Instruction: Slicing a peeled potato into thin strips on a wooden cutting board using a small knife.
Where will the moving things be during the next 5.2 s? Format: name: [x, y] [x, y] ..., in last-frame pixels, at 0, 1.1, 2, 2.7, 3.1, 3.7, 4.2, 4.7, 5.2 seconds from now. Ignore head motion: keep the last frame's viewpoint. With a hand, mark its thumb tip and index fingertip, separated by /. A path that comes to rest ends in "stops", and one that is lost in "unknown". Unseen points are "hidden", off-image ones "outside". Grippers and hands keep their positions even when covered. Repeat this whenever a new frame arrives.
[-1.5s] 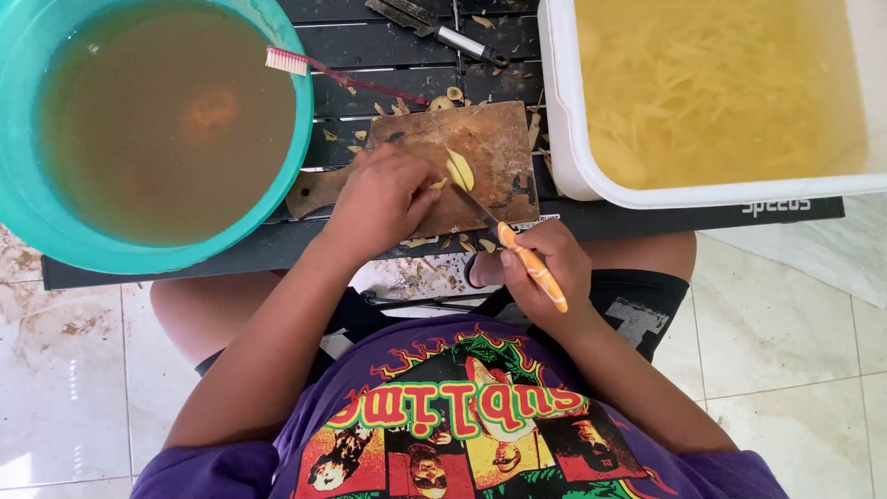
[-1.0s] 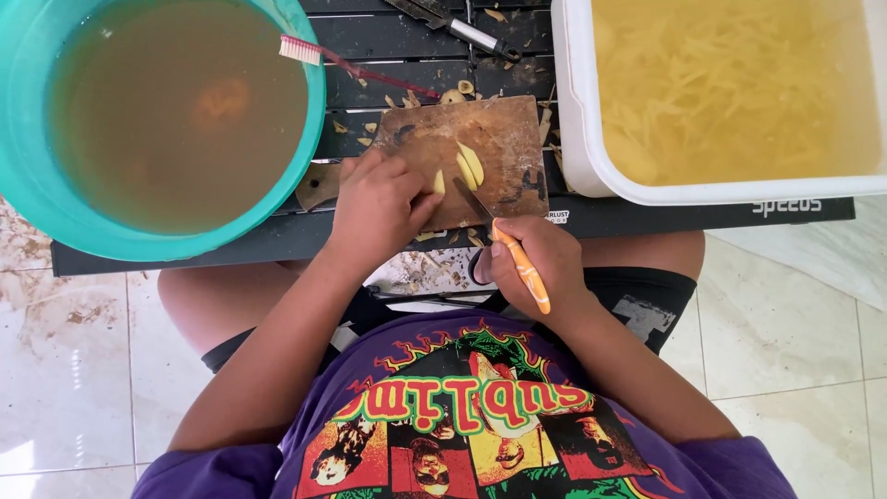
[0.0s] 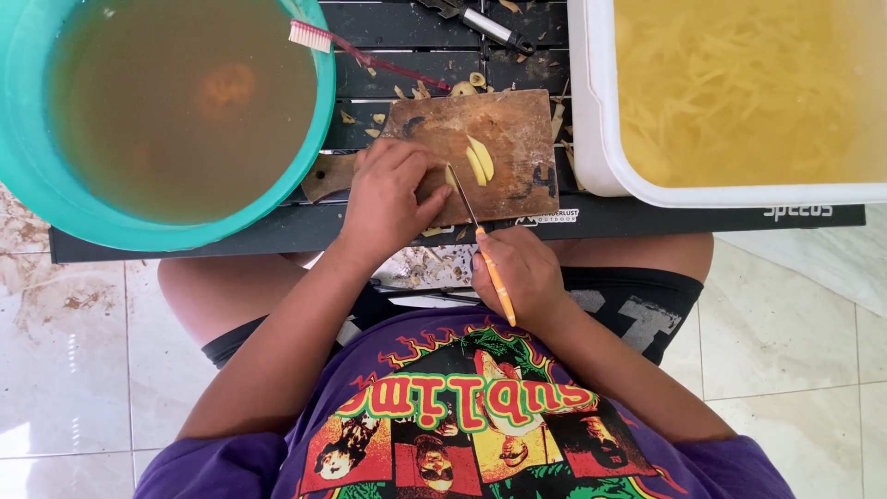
small knife with orange handle: [482, 240] [474, 240] [497, 235] [510, 235] [499, 227] [487, 220] [505, 245] [518, 248] [536, 227]
left hand: [442, 188]/[441, 169] [445, 185]/[440, 185] [444, 186]/[439, 182] [451, 195]/[461, 167] [459, 192]/[459, 181] [461, 187]/[461, 184] [462, 184]/[460, 181] [457, 189]/[457, 176] [478, 194]/[479, 170]
right hand: [473, 259]/[475, 240] [465, 253]/[467, 239] [495, 254]/[499, 236] [507, 266]/[508, 244] [492, 246]/[496, 227] [480, 239]/[484, 223] [503, 276]/[508, 255] [520, 268]/[529, 249] [530, 244]/[540, 223]

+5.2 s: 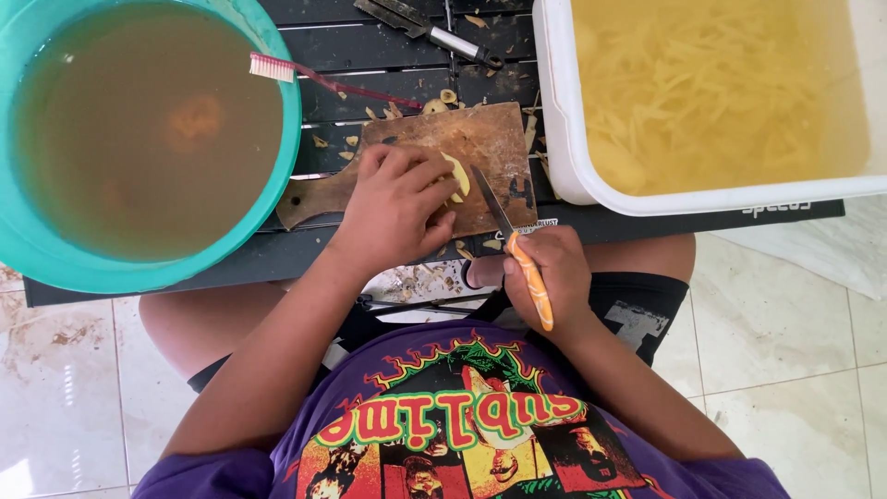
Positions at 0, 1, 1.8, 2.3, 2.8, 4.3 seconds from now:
small knife with orange handle: [514, 243] [519, 233] [514, 224] [539, 213] [532, 213] [542, 234]
bunch of thin potato strips: [455, 177] [456, 177] [453, 181] [444, 187] [444, 193] [465, 191]
left hand: [455, 212]/[455, 188] [444, 208]/[454, 184] [440, 211]/[453, 166] [431, 208]/[433, 169] [426, 202]/[423, 189] [455, 209]/[456, 199]
right hand: [510, 260]/[519, 238] [509, 245]/[506, 223] [509, 233]/[511, 207] [543, 220]/[543, 202] [539, 216]/[534, 202] [553, 244]/[548, 219]

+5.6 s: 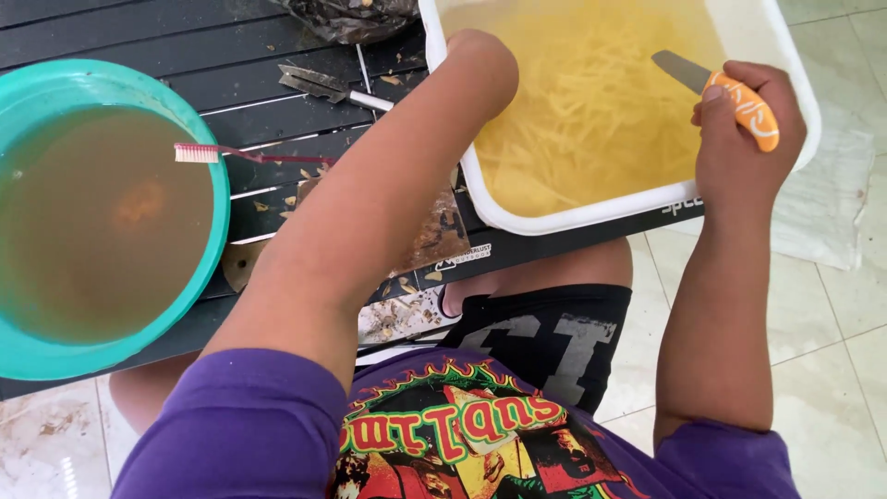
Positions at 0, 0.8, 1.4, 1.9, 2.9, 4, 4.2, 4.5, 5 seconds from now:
small knife with orange handle: [718, 90] [714, 95] [736, 93] [756, 78] [424, 247] [400, 252] [397, 246] stops
peeled potato: hidden [562, 58] [570, 28] [515, 75] [366, 216] [369, 212] [369, 211] [371, 211] [354, 228]
left hand: [481, 106]/[482, 108] [574, 63]/[567, 39] [591, 34]/[587, 29] [519, 111]/[533, 38] [368, 235]/[361, 201] [376, 233]/[356, 206] [376, 232]/[359, 205] [376, 233]/[360, 206] [349, 244]/[362, 210]
right hand: [719, 92]/[725, 73] [714, 93]/[717, 81] [727, 95]/[729, 81] [728, 112]/[764, 59] [443, 287]/[437, 239] [422, 299]/[407, 252] [419, 295]/[401, 247] [413, 291]/[398, 246] [420, 286]/[403, 237]

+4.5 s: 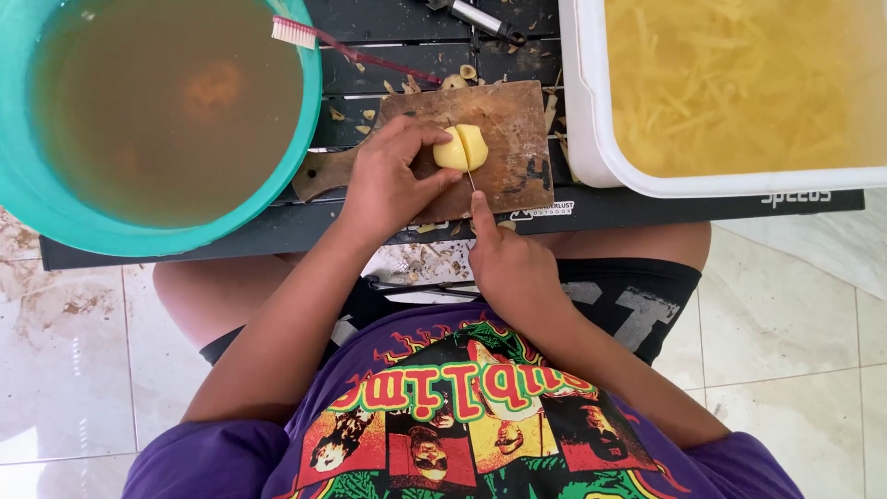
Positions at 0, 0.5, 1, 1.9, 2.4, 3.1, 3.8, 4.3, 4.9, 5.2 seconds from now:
small knife with orange handle: [474, 191] [484, 190] [491, 191] [478, 203] [472, 213] [474, 206] [469, 211] [473, 209] [469, 211] [465, 209]
peeled potato: [459, 148] [439, 163] stops
left hand: [458, 173]/[449, 140] [428, 180]/[453, 145] [447, 189]/[441, 149] [445, 179]/[441, 159] [445, 176]/[440, 157] [447, 179]/[435, 161] [441, 175]/[435, 162] stops
right hand: [482, 243]/[477, 192] [497, 239]/[491, 183] [502, 239]/[504, 187] [491, 257]/[483, 201] [484, 267]/[476, 213] [485, 260]/[480, 205] [479, 263]/[475, 209] [485, 264]/[482, 207] [481, 267]/[474, 212] [476, 264]/[469, 208]

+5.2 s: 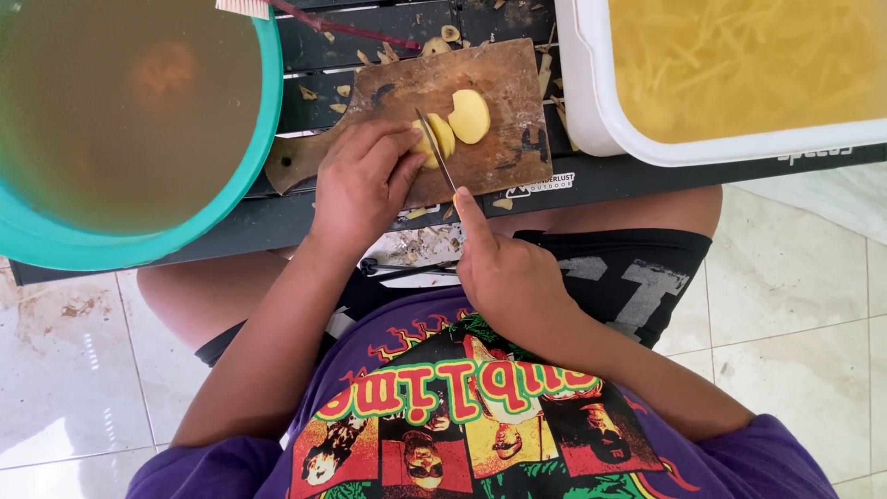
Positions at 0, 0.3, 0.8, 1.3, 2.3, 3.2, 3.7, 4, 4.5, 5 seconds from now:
peeled potato: [427, 141] [425, 140] [421, 141] [420, 138] [388, 158] [413, 155] stops
left hand: [424, 151]/[418, 141] [425, 150]/[417, 141] [425, 148]/[415, 140] [419, 152]/[409, 143] [375, 158]/[377, 148] [414, 172]/[405, 161] stops
right hand: [470, 249]/[459, 190] [473, 257]/[464, 199] [468, 258]/[458, 201] [471, 243]/[462, 184] [481, 260]/[466, 213] [468, 246]/[452, 190] [467, 254]/[447, 200] [465, 256]/[444, 201] [475, 256]/[460, 202] [467, 252]/[452, 200]

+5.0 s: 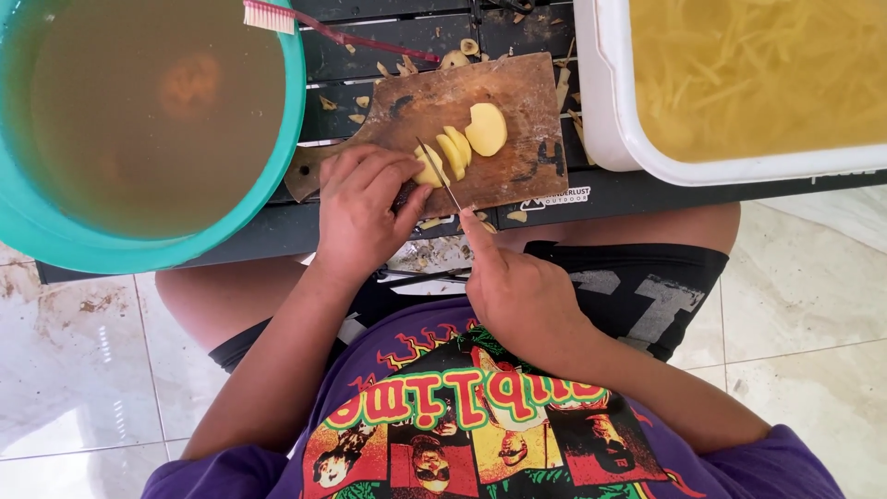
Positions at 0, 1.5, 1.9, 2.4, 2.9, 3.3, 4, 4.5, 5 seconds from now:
small knife with orange handle: [460, 211] [455, 187] [460, 189] [457, 206] [515, 236] [570, 222] [487, 221] [486, 218] [461, 222]
single flat potato slice: hidden hidden [452, 172] [482, 202] [480, 203] [493, 184] [504, 170] stops
left hand: [426, 181]/[420, 171] [420, 179]/[414, 174] [422, 183]/[422, 155] [423, 185]/[427, 155] [421, 185]/[412, 139] [420, 185]/[408, 150] [422, 184]/[414, 171] stops
right hand: [480, 265]/[466, 213] [473, 246]/[463, 184] [490, 244]/[462, 191] [482, 252]/[448, 211] [550, 278]/[514, 224] [609, 273]/[577, 215] [510, 271]/[492, 219] [509, 273]/[492, 218] [483, 278]/[464, 223]

